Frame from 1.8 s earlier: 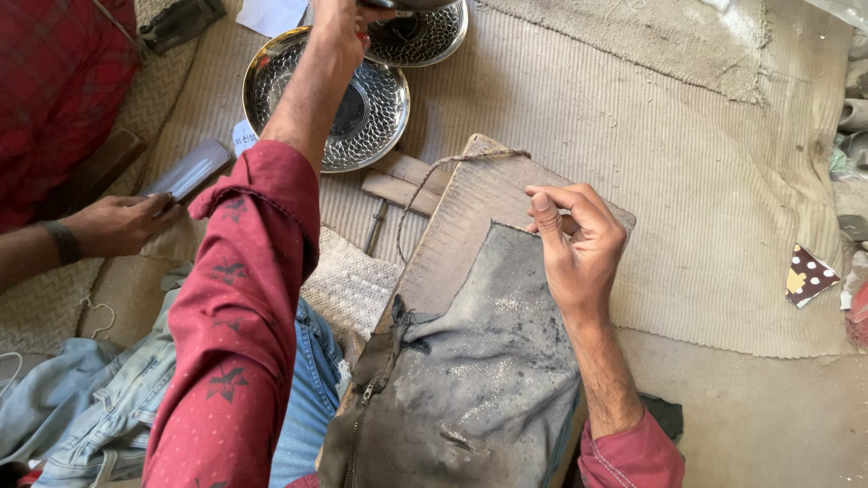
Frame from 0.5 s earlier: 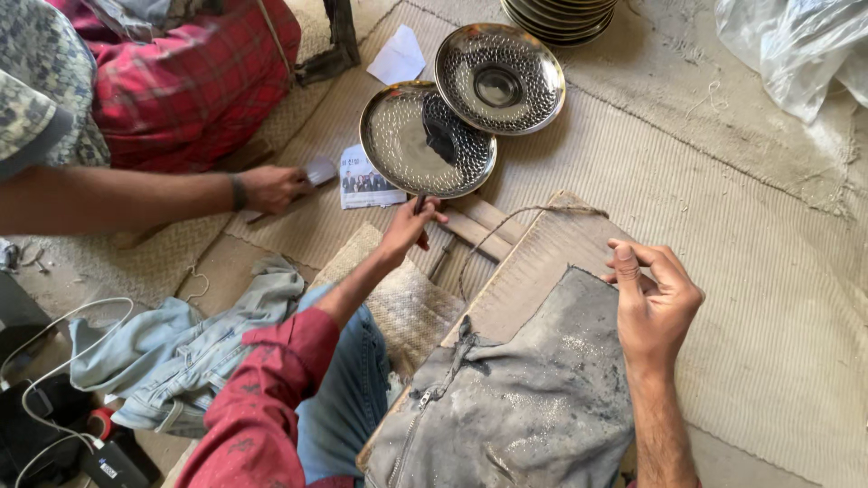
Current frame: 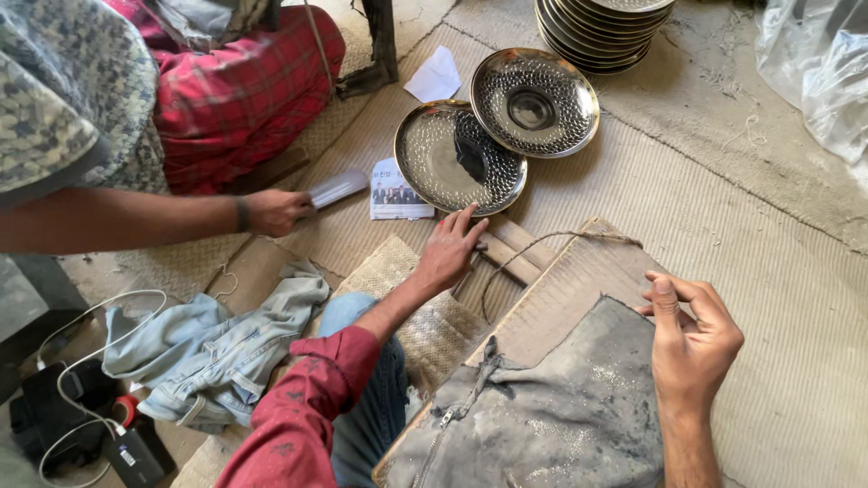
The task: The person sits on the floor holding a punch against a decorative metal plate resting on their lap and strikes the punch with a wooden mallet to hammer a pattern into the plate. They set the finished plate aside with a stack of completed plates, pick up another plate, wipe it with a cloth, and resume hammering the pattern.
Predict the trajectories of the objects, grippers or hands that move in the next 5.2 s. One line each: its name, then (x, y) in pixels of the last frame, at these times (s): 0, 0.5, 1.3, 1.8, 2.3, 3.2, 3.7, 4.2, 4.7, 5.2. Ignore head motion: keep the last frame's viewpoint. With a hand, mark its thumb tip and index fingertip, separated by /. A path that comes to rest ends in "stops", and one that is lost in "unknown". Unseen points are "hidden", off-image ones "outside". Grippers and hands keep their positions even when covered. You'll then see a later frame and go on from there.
metal punch: (480, 245) (447, 173) (466, 221) (463, 228) (458, 220) (433, 225) (428, 208) (427, 202) (422, 209) (455, 266)
left hand: (471, 245)/(483, 216) (451, 178)/(450, 144) (474, 223)/(479, 200) (475, 227)/(477, 212) (468, 222)/(471, 212) (448, 223)/(453, 220) (449, 201)/(438, 221) (445, 195)/(439, 207) (438, 200)/(435, 213) (458, 267)/(447, 262)
right hand: (660, 279)/(654, 274) (651, 249)/(648, 247) (643, 251)/(639, 248) (643, 256)/(636, 252) (641, 256)/(634, 253) (642, 259)/(634, 256) (642, 262)/(635, 257) (643, 265)/(637, 261) (643, 271)/(636, 265) (638, 280)/(633, 271)

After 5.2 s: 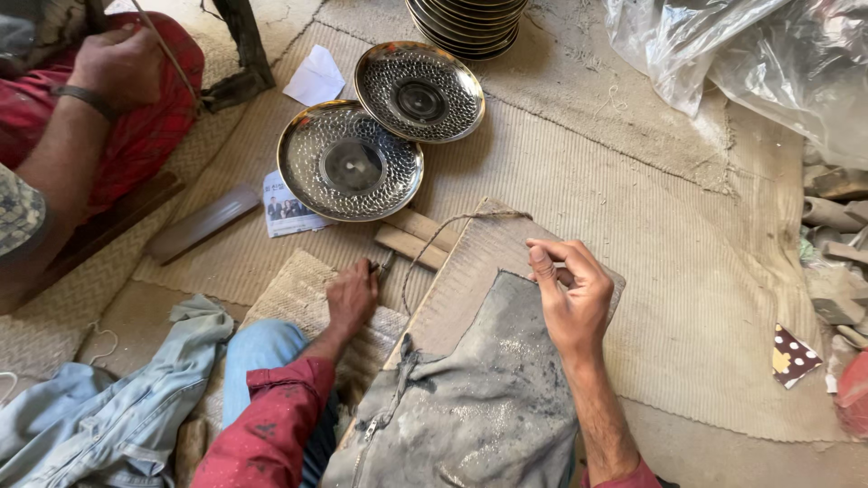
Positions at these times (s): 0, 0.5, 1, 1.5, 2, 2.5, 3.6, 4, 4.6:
metal plate with circle pattern: hidden hidden hidden hidden outside outside (514, 369) (457, 380) (526, 415)
metal punch: (374, 268) (378, 270) (376, 269) (374, 269) (376, 269) (379, 270) (343, 338) (288, 377) (366, 451)
left hand: (378, 268)/(366, 266) (378, 275)/(368, 273) (378, 272)/(369, 269) (377, 271)/(368, 269) (376, 272)/(368, 270) (381, 271)/(373, 270) (364, 352)/(384, 346) (327, 369)/(331, 386) (410, 472)/(434, 372)
right hand: (533, 249)/(530, 241) (526, 261)/(529, 247) (527, 260)/(531, 244) (479, 223)/(488, 174) (444, 198)/(456, 152) outside (656, 387)/(670, 345) (646, 443)/(669, 427) outside

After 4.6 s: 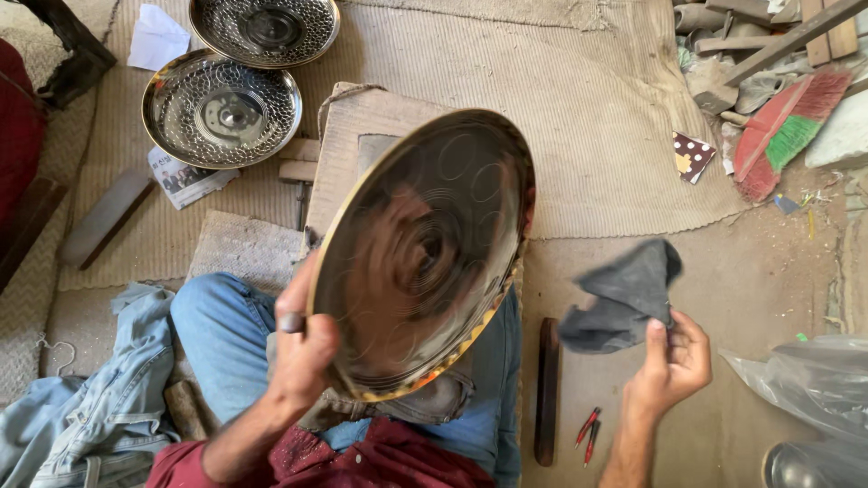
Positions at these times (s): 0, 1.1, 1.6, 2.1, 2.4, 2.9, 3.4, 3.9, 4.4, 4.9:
metal plate with circle pattern: (423, 253) (459, 316) (411, 258) (193, 232) (173, 247) (207, 228) (226, 205) (227, 189) (232, 162) (209, 123)
dark wiping cloth: (624, 298) (414, 260) (522, 261) (483, 278) stops
metal punch: (290, 323) (343, 330) (263, 293) hidden hidden hidden hidden hidden hidden hidden
left hand: (322, 317)/(342, 252) (362, 344)/(407, 286) (291, 285)/(308, 258) (39, 317)/(108, 253) (53, 323)/(96, 274) (122, 270)/(156, 239) (154, 242)/(193, 221) (165, 220)/(209, 216) (177, 192)/(219, 186) (175, 149)/(209, 146)
right hand: (655, 325)/(673, 317) (439, 280)/(430, 262) (598, 287)/(594, 272) (580, 288)/(607, 253) (516, 175)/(541, 127) (395, 132)/(409, 88) (396, 128)/(408, 92) (396, 128)/(407, 97) (397, 129)/(408, 98) (401, 135)/(411, 104)

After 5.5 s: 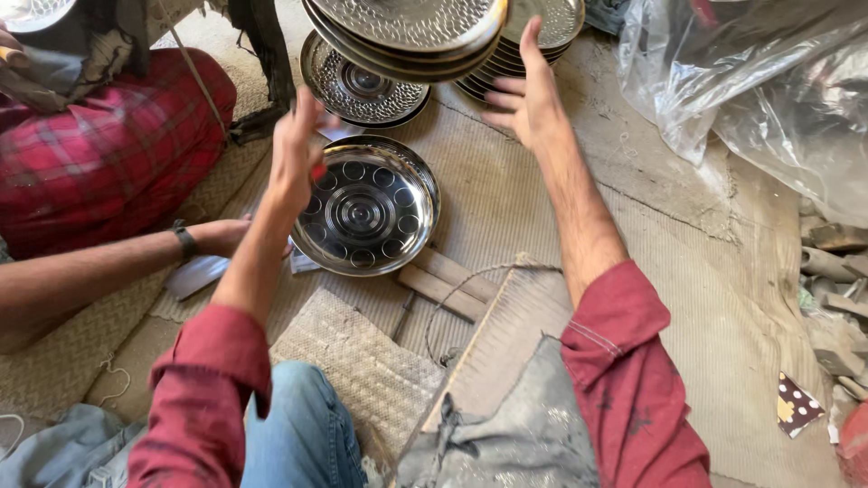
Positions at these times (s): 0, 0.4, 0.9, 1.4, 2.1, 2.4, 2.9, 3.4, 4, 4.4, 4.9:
stack of hammered metal plates: (404, 27) (401, 41) (499, 87) outside outside outside outside stops
hammered metal plate: (404, 8) (400, 15) (493, 81) (805, 380) outside outside outside outside (715, 462) (586, 451) (549, 484)
metal punch: hidden hidden (360, 146) (704, 314) hidden hidden hidden (670, 425) (483, 357) (432, 367) (394, 374)
left hand: (302, 74)/(324, 99) (336, 25)/(336, 28) (416, 173)/(400, 131) (721, 384)/(723, 319) outside outside outside/(619, 487) (660, 450)/(666, 441) (503, 368)/(506, 346) (445, 371)/(449, 359) (416, 375)/(415, 379)
right hand: (536, 11)/(523, 40) (462, 39)/(454, 41) (558, 165)/(561, 134) (770, 487)/(771, 480) outside outside outside outside outside outside outside

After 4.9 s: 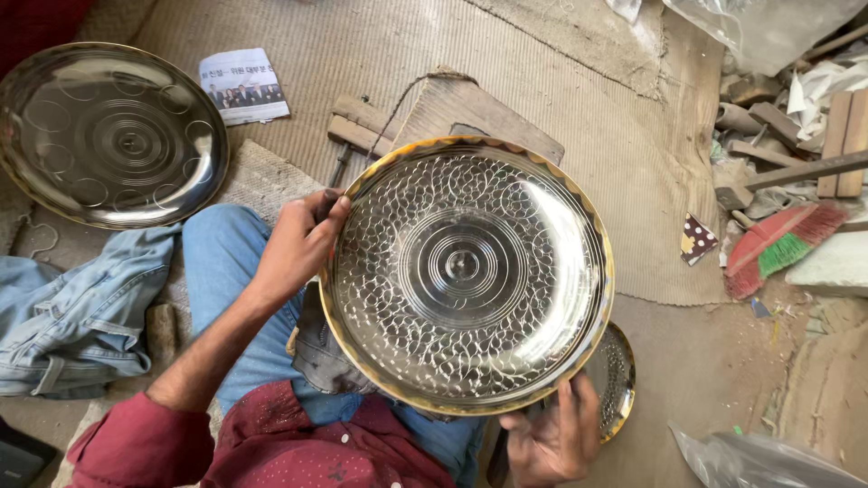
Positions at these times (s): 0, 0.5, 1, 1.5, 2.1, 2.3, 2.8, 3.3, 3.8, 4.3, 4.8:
stack of hammered metal plates: (609, 380) (609, 380) (609, 380) (609, 380) (609, 380) (609, 380) (609, 380) (609, 380) (609, 380) (595, 365) (596, 360)
hammered metal plate: (467, 272) (435, 269) (434, 268) (437, 266) (437, 267) (439, 267) (439, 268) (440, 271) (436, 274) (364, 271) (382, 273)
metal punch: (325, 203) (307, 218) (312, 220) (314, 215) (313, 218) (315, 218) (316, 219) (316, 223) (306, 227) (211, 239) (231, 232)
left hand: (346, 200)/(347, 211) (312, 224)/(313, 223) (307, 231)/(311, 223) (318, 221)/(326, 216) (314, 228)/(322, 220) (314, 227)/(322, 220) (313, 230)/(319, 218) (314, 235)/(319, 224) (304, 240)/(312, 229) (233, 234)/(236, 259) (254, 236)/(280, 236)
right hand: (515, 416)/(566, 378) (433, 429)/(443, 329) (411, 418)/(449, 329) (399, 398)/(438, 316) (400, 399)/(438, 318) (403, 398)/(441, 321) (405, 376)/(436, 300) (440, 361)/(465, 297) (573, 352)/(589, 340) (536, 434)/(550, 420) (510, 330)/(522, 308)

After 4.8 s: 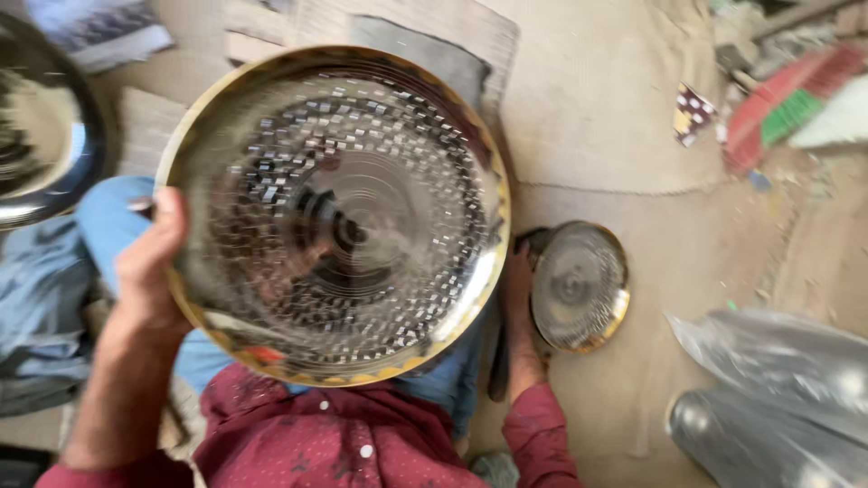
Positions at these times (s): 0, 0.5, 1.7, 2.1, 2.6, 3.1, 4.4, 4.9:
dark wiping cloth: (532, 244) (537, 266) (348, 117) (414, 276) (350, 357) (497, 392) (492, 385) (492, 385)
hammered metal plate: (336, 220) (341, 196) (349, 222) (351, 201) (361, 192) (371, 201) (374, 207) (374, 207)
metal punch: (141, 206) (175, 210) (211, 227) (199, 215) (190, 226) (211, 252) outside (424, 64)
loop of rope: outside outside outside outside outside outside outside (505, 45)
left hand: (168, 207)/(207, 199) (195, 201)/(238, 190) (230, 221)/(273, 188) (210, 207)/(257, 180) (227, 207)/(241, 229) (260, 235)/(257, 245) outside (440, 70)/(433, 59)
right hand: (495, 249)/(505, 225) (557, 270)/(563, 251) (411, 130)/(413, 109) (476, 256)/(459, 238) (404, 336)/(373, 309) (525, 376)/(507, 349) (512, 46)/(556, 1) outside

